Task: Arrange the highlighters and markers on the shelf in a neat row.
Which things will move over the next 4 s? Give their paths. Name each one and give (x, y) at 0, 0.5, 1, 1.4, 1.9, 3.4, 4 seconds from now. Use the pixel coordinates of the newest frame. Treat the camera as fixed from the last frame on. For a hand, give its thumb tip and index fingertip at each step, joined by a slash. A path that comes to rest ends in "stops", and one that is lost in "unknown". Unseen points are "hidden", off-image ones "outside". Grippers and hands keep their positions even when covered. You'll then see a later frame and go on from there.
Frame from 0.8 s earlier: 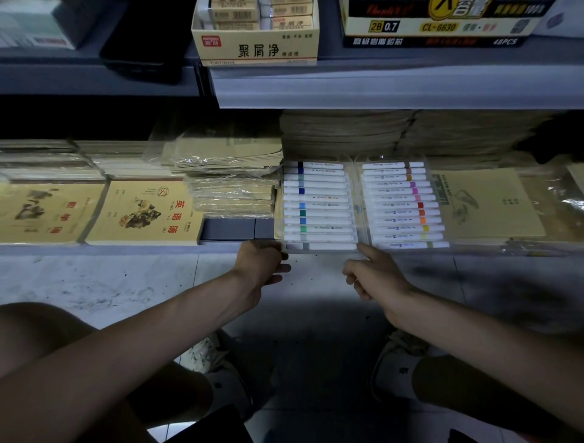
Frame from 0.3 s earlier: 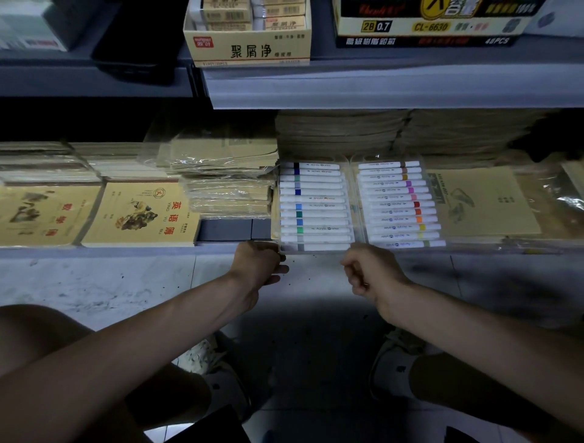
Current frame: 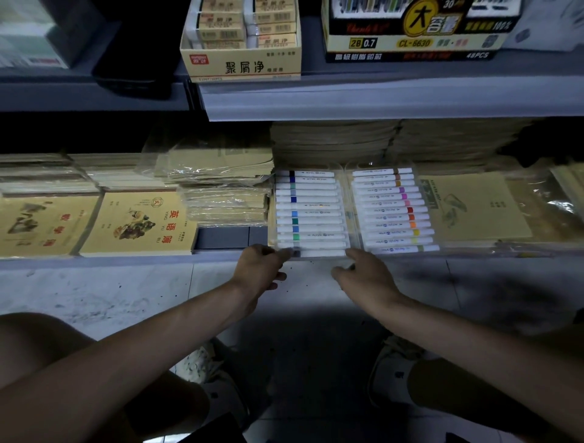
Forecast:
left hand: (290, 249)/(285, 253) (292, 244)/(288, 252) (291, 231)/(285, 244) (290, 210)/(269, 219) (235, 95)/(225, 68) (264, 78)/(253, 15) (384, 92)/(388, 21)
right hand: (337, 268)/(335, 251) (331, 282)/(320, 243) (327, 268)/(322, 225) (310, 233)/(297, 204) (282, 103)/(259, 67) (338, 52)/(318, 16) (433, 87)/outside

